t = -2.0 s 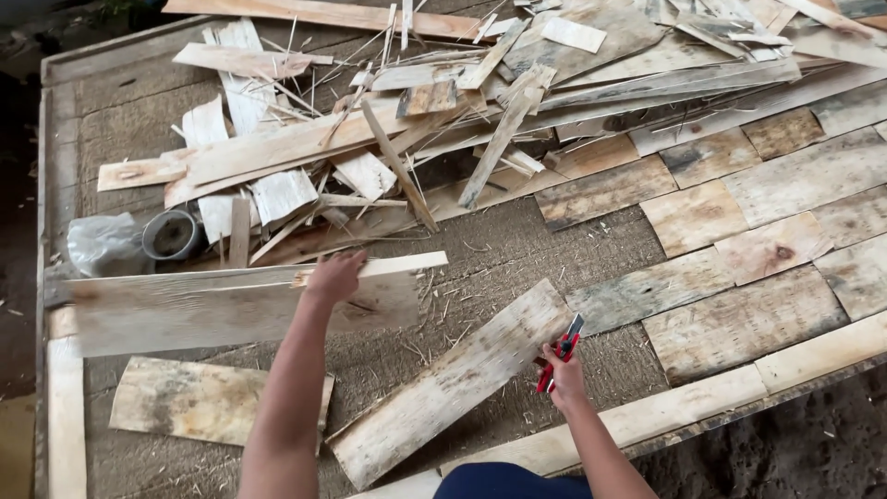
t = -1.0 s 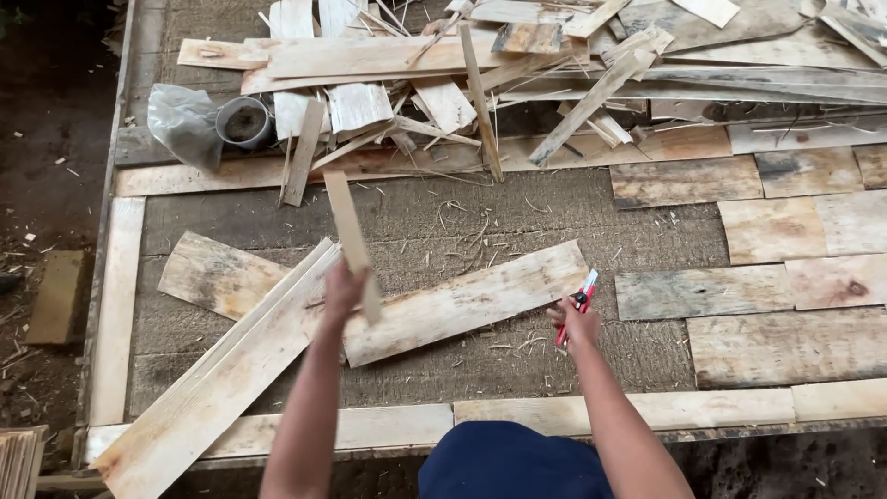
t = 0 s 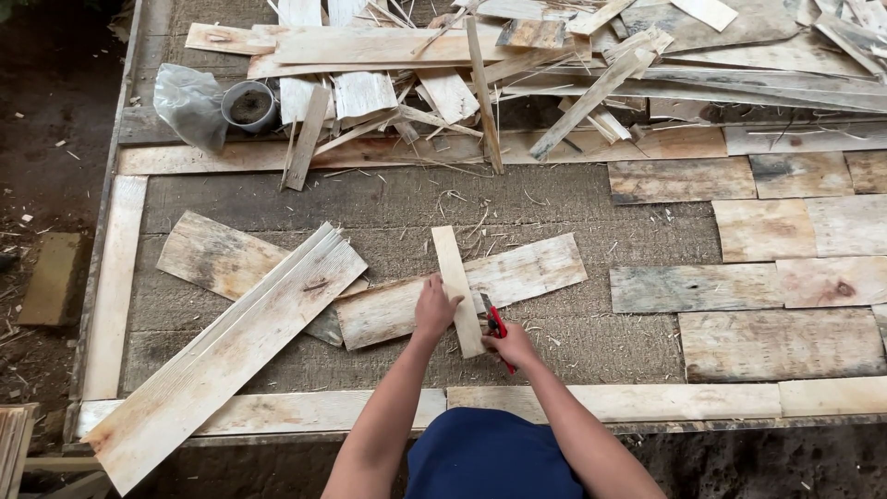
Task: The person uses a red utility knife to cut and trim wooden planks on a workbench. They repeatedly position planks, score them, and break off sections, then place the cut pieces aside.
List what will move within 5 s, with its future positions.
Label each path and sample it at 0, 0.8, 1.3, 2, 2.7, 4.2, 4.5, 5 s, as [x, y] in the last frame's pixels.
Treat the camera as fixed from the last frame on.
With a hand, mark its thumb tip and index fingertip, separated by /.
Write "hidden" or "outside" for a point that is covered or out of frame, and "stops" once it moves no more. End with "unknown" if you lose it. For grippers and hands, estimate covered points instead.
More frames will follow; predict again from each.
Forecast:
red utility knife: [498, 328] [494, 324] [494, 318] [471, 280] [469, 275] [488, 299] [470, 275] [464, 272]
right hand: [481, 341]/[484, 335] [483, 338]/[485, 336] [486, 330]/[487, 337] [462, 296]/[473, 300] [459, 296]/[469, 298] [476, 312]/[490, 319] [461, 290]/[472, 293] [455, 290]/[467, 293]

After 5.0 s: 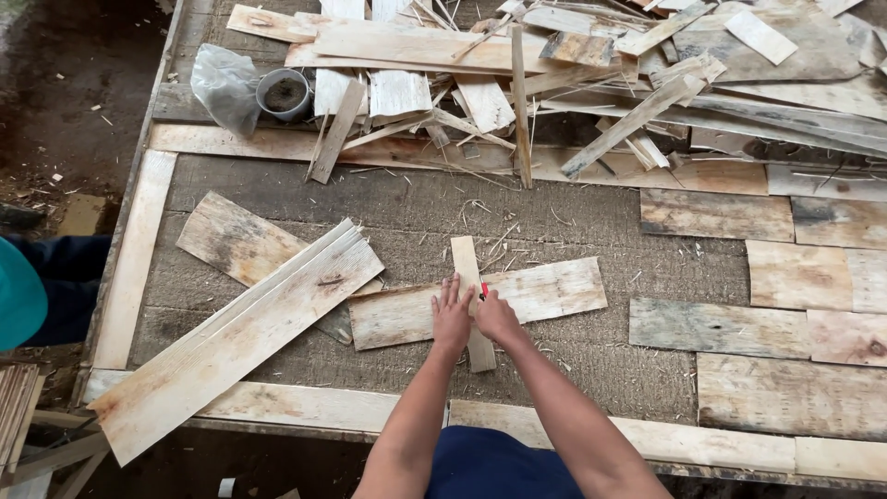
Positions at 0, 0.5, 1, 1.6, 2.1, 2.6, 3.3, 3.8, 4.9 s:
red utility knife: [484, 291] [494, 336] [511, 358] [529, 357] [528, 350] [517, 372] [545, 396] stops
narrow pale wooden strip: [473, 304] [470, 300] [473, 297] [475, 286] [370, 212] stops
wide speckled wooden plank: [478, 304] [478, 304] [478, 304] [478, 304] [479, 309] [483, 311] [569, 312] [571, 312] [553, 344]
left hand: [474, 324]/[474, 290] [477, 324]/[474, 288] [476, 320]/[475, 286] [477, 323]/[461, 282] [476, 345]/[460, 277] [478, 349]/[473, 282] [540, 366]/[539, 293] [545, 370]/[541, 298] [553, 305]/[534, 323]
right hand: [472, 306]/[483, 310] [485, 352]/[494, 355] [503, 363]/[503, 370] [521, 355]/[520, 361] [514, 361]/[518, 368] [524, 391]/[524, 371] [601, 319]/[594, 312] [607, 318]/[597, 310] [580, 305]/[586, 299]

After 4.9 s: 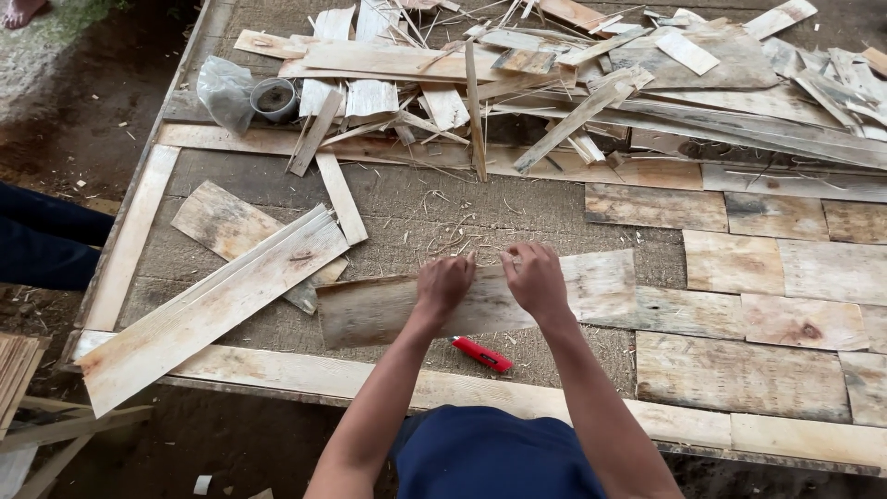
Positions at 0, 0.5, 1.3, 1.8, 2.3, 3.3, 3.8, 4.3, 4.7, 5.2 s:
red utility knife: [480, 353] [480, 353] [480, 353] [480, 353] [480, 353] [480, 353] [466, 334] [484, 285] [459, 264] [450, 261]
wide speckled wooden plank: [481, 298] [492, 298] [497, 299] [497, 300] [484, 275] [453, 289] [452, 285] stops
left hand: [478, 261]/[466, 281] [481, 259]/[470, 279] [490, 253]/[474, 278] [489, 251]/[477, 280] [471, 270]/[464, 266] [442, 284]/[440, 266] [436, 282]/[433, 268] stops
right hand: [498, 257]/[506, 255] [507, 252]/[518, 273] [512, 249]/[524, 276] [507, 257]/[511, 281] [510, 279]/[512, 283] [489, 317]/[484, 316] [469, 352]/[476, 335] [488, 296]/[494, 313] [453, 273]/[462, 283] [448, 270]/[456, 281]

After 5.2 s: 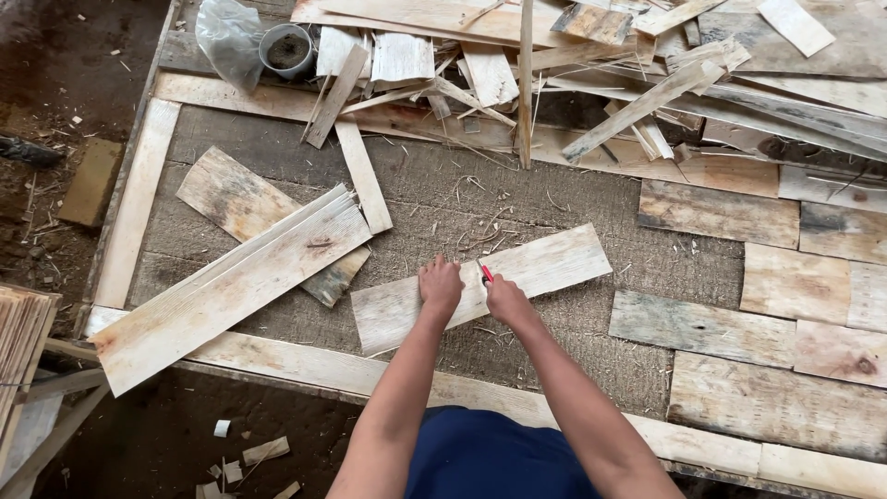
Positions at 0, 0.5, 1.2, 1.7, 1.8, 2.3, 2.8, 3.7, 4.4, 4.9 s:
red utility knife: [486, 274] [487, 282] [489, 289] [489, 292] [489, 292] [492, 297] [503, 318] [522, 375] stops
wide speckled wooden plank: [480, 287] [480, 288] [480, 291] [479, 293] [480, 294] [479, 294] [480, 293] [486, 292] [505, 282] [584, 265]
left hand: [463, 286]/[458, 270] [462, 286]/[455, 270] [467, 294]/[456, 271] [463, 285]/[453, 282] [464, 285]/[452, 281] [462, 285]/[453, 283] [466, 288]/[453, 285] [479, 286]/[464, 273] [474, 287]/[463, 272] [430, 287]/[426, 275]
right hand: [484, 286]/[490, 294] [483, 296]/[490, 305] [485, 303]/[492, 313] [487, 308]/[493, 316] [487, 306]/[493, 315] [490, 310]/[496, 320] [502, 334]/[507, 342] [516, 330]/[529, 332] [535, 312]/[545, 311] [537, 298]/[544, 292]

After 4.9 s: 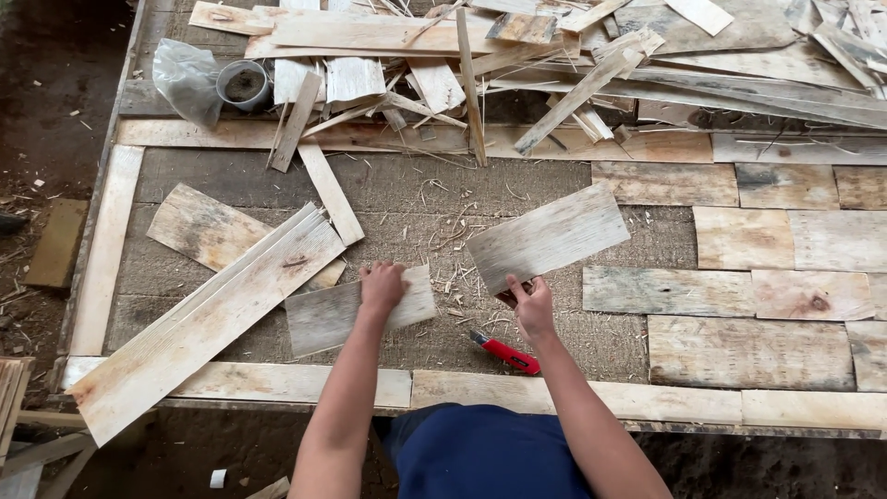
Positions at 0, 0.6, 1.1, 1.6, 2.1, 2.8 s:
red utility knife: [506, 353] [506, 353] [505, 354] [505, 355] [509, 342] [564, 303]
wide speckled wooden plank: [547, 238] [541, 249] [494, 292] [454, 288] [453, 283] [510, 254]
left hand: [410, 286]/[404, 275] [475, 293]/[476, 295] [478, 302]/[496, 306] [455, 310]/[447, 300] [441, 298]/[429, 284] [509, 279]/[495, 246]
right hand: [509, 275]/[515, 271] [513, 294]/[519, 286] [491, 343]/[488, 333] [506, 362]/[517, 343] [514, 363]/[521, 348] [553, 324]/[554, 323]

